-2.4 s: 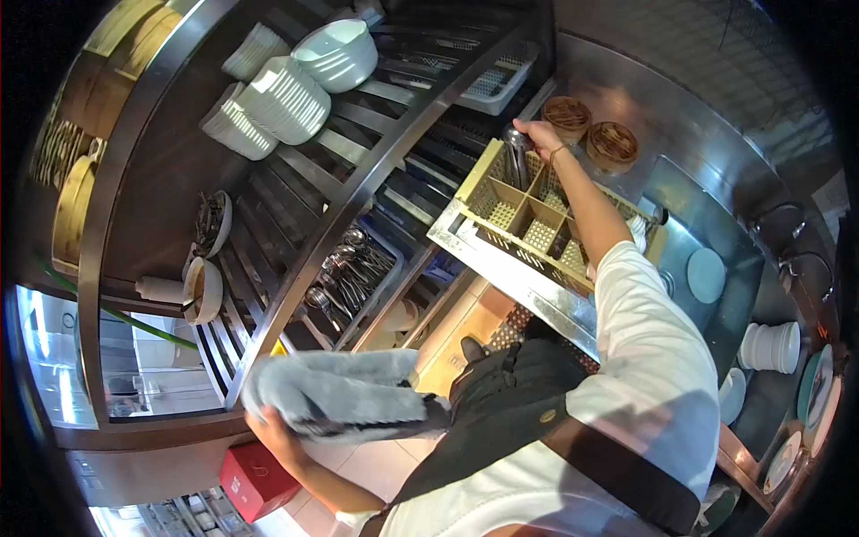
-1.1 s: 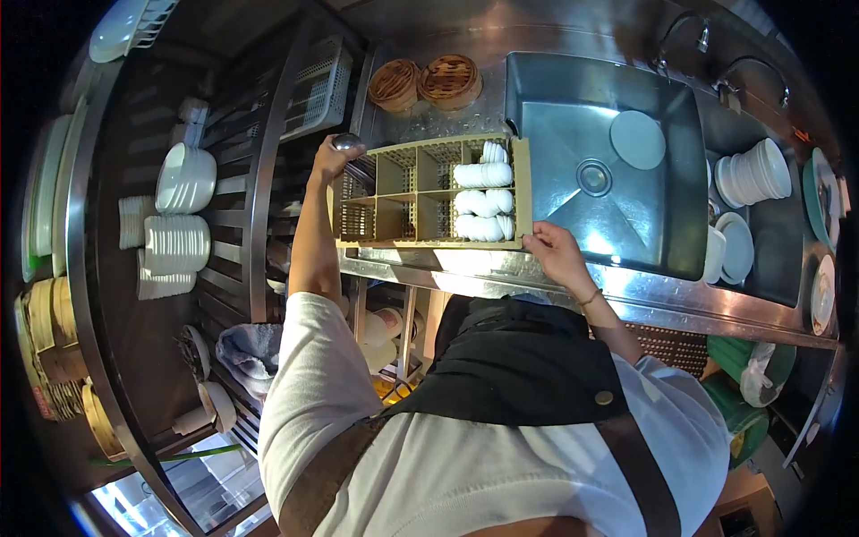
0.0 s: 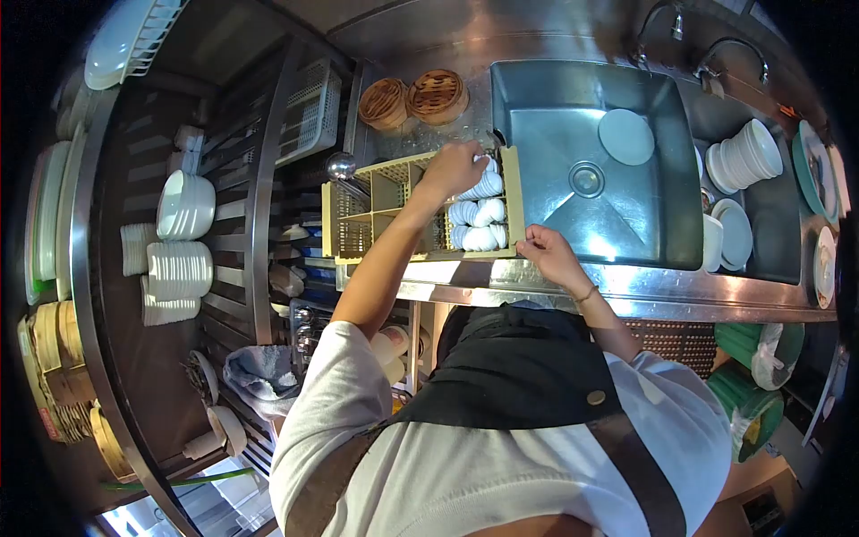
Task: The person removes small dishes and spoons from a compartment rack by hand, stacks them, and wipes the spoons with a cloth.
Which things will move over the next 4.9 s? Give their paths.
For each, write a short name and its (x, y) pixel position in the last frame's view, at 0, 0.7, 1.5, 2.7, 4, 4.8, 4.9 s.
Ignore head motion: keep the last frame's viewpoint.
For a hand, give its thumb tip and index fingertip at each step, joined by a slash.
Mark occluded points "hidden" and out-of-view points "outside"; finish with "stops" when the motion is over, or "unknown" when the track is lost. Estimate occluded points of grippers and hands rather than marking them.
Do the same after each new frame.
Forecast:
stack of white ceramic spoons: (489, 169) (482, 172) (470, 159) (562, 210) (486, 141) (435, 157) (431, 157)
left hand: (492, 164)/(482, 151) (482, 162)/(471, 138) (472, 169)/(479, 156) (500, 196)/(494, 170) (473, 183)/(465, 164) (416, 131)/(425, 135) (416, 128)/(426, 134)
right hand: (519, 245)/(524, 249) (517, 245)/(522, 245) (525, 189)/(526, 169) (544, 201)/(546, 208) (480, 170)/(478, 153) (425, 161)/(417, 140) (423, 159)/(418, 135)

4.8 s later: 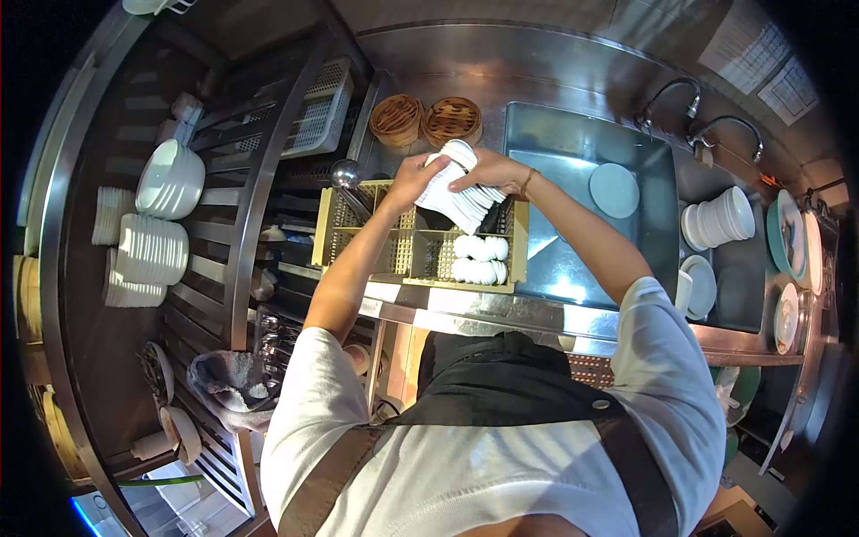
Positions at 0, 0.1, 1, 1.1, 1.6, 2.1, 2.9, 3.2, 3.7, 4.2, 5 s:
stack of white ceramic spoons: (458, 187) (454, 186) (445, 197) (446, 197) (437, 199) (424, 195) (422, 190) (430, 188) (427, 185) (422, 191) (385, 303)
left hand: (444, 157)/(449, 162) (445, 154)/(450, 161) (444, 164)/(444, 175) (445, 165)/(444, 174) (466, 164)/(452, 176) (470, 158)/(429, 167) (462, 147)/(432, 132) (468, 145)/(436, 128) (468, 138)/(441, 157) (434, 169)/(422, 167) (365, 295)/(359, 278)
right hand: (450, 188)/(442, 166) (448, 186)/(444, 160) (451, 175)/(448, 162) (449, 170)/(447, 160) (449, 179)/(448, 162) (439, 176)/(427, 170) (441, 174)/(427, 165) (447, 172)/(436, 162) (450, 176)/(437, 165) (446, 176)/(434, 167) (379, 260)/(375, 254)

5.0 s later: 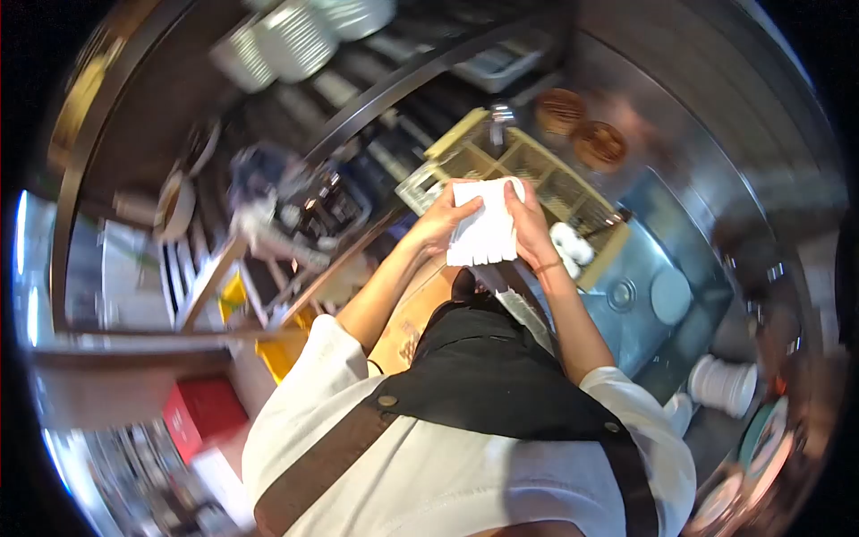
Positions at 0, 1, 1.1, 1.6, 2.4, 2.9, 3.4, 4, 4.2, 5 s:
stack of white ceramic spoons: (485, 220) (275, 306) (270, 302) (320, 299) (507, 168) (507, 167) (505, 167) (498, 172) (491, 170) (434, 183)
left hand: (480, 199)/(478, 186) (259, 295)/(263, 291) (251, 289)/(256, 286) (318, 290)/(320, 272) (512, 170)/(512, 148) (513, 175)/(514, 151) (505, 175)/(508, 151) (499, 178)/(504, 155) (497, 180)/(504, 157) (455, 174)/(448, 157)
right hand: (510, 184)/(504, 180) (274, 274)/(280, 277) (271, 274)/(273, 276) (321, 282)/(331, 264) (514, 178)/(532, 147) (510, 186)/(535, 164) (507, 181)/(525, 158) (500, 190)/(512, 167) (498, 198)/(509, 176) (424, 208)/(429, 173)

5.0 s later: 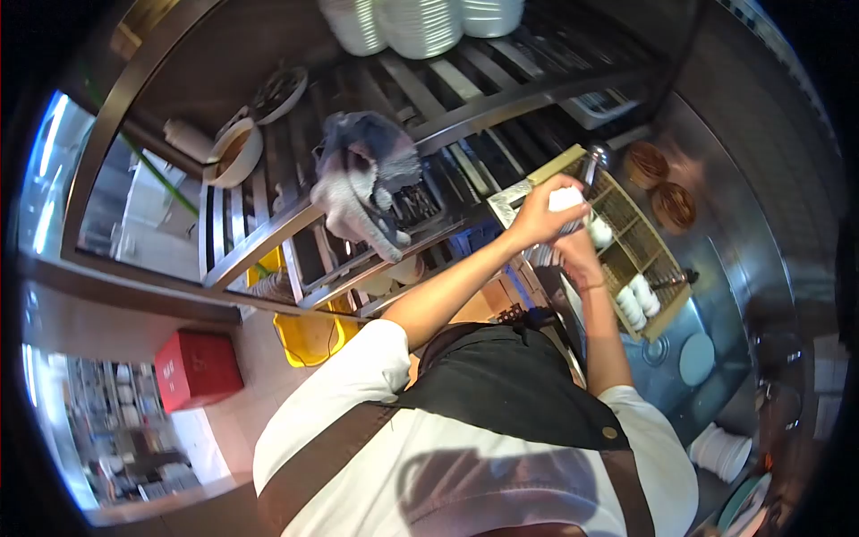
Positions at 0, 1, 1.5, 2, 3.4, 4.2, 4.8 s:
gray cloth: (362, 177) (341, 185) (273, 380) (314, 381) (339, 291) stops
stack of white ceramic spoons: (561, 212) (429, 232) (238, 319) (309, 343) (333, 273) (333, 266) (338, 273)
left hand: (585, 210)/(579, 190) (290, 197)/(292, 194) (220, 390)/(235, 381) (284, 379)/(295, 372) (311, 263)/(315, 256) (322, 258)/(327, 256) (311, 256)/(317, 250)
right hand: (542, 232)/(551, 198) (400, 245)/(401, 222) (236, 346)/(231, 326) (301, 360)/(302, 343) (324, 266)/(322, 267) (321, 272)/(321, 272) (322, 266)/(323, 265)

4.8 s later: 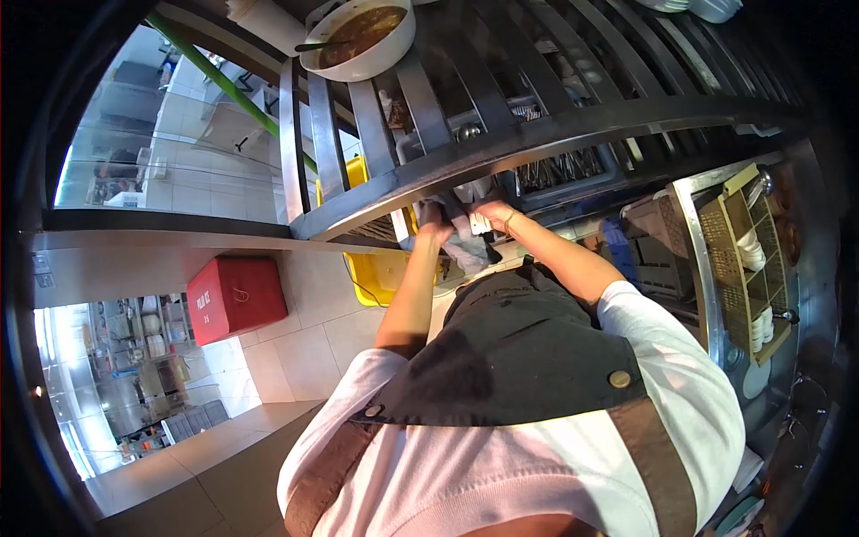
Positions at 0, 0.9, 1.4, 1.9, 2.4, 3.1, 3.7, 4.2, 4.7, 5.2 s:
gray cloth: (454, 234) (454, 231) (459, 229) (445, 231) (461, 224) (432, 252) (414, 308) (406, 306) (432, 229) (440, 219)
stack of white ceramic spoons: (479, 219) (482, 221) (481, 225) (460, 220) (480, 220) (473, 188) (474, 197) (475, 206) (476, 218) (465, 204)
left hand: (440, 191)/(449, 185) (441, 198)/(442, 194) (450, 206)/(455, 195) (423, 193)/(423, 182) (449, 203)/(453, 203) (409, 255)/(427, 241) (373, 321)/(373, 307) (388, 320)/(390, 308) (451, 206)/(453, 206) (443, 185)/(444, 181)
right hand: (458, 207)/(458, 206) (461, 213)/(462, 214) (471, 214)/(469, 216) (449, 228)/(449, 226) (465, 212)/(466, 215) (466, 197)/(481, 181) (463, 202)/(459, 190) (443, 187)/(436, 179) (457, 199)/(449, 215) (466, 219)/(463, 216)

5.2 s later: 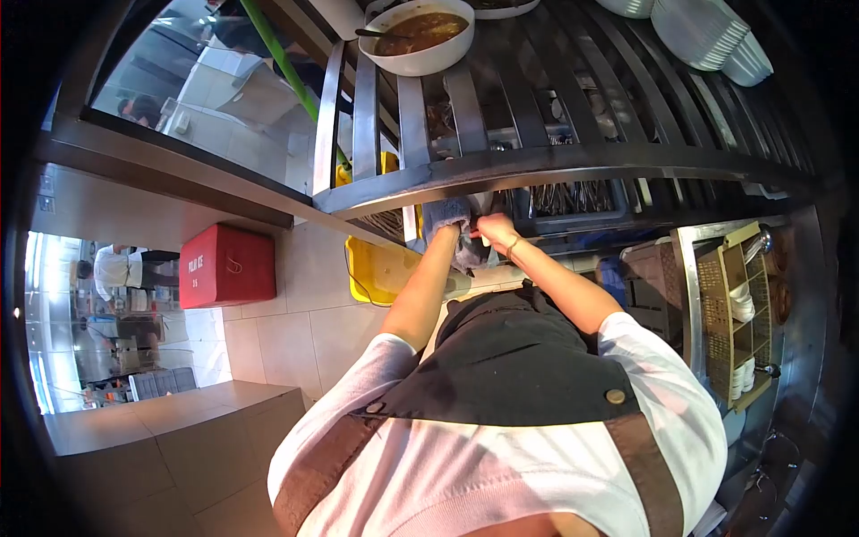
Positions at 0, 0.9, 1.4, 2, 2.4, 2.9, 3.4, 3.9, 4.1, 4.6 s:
gray cloth: (452, 226) (447, 244) (447, 235) (456, 229) (462, 233) (452, 230) stops
stack of white ceramic spoons: (481, 215) (469, 209) (478, 235) (487, 229) (492, 225) (475, 217) (494, 221) (471, 220) (480, 222) (497, 225)
left hand: (463, 194)/(463, 190) (445, 218)/(439, 204) (460, 203)/(457, 194) (483, 204)/(478, 204) (465, 194)/(464, 195) (469, 198)/(473, 202) (472, 206)/(471, 206) (464, 194)/(470, 194) (469, 204)/(478, 201) (458, 196)/(469, 191)
right hand: (480, 229)/(476, 226) (477, 196)/(479, 192) (466, 213)/(463, 224) (480, 204)/(478, 190) (484, 204)/(483, 200) (463, 214)/(461, 220) (485, 210)/(481, 219) (465, 221)/(462, 228) (480, 217)/(486, 205) (486, 207)/(479, 208)

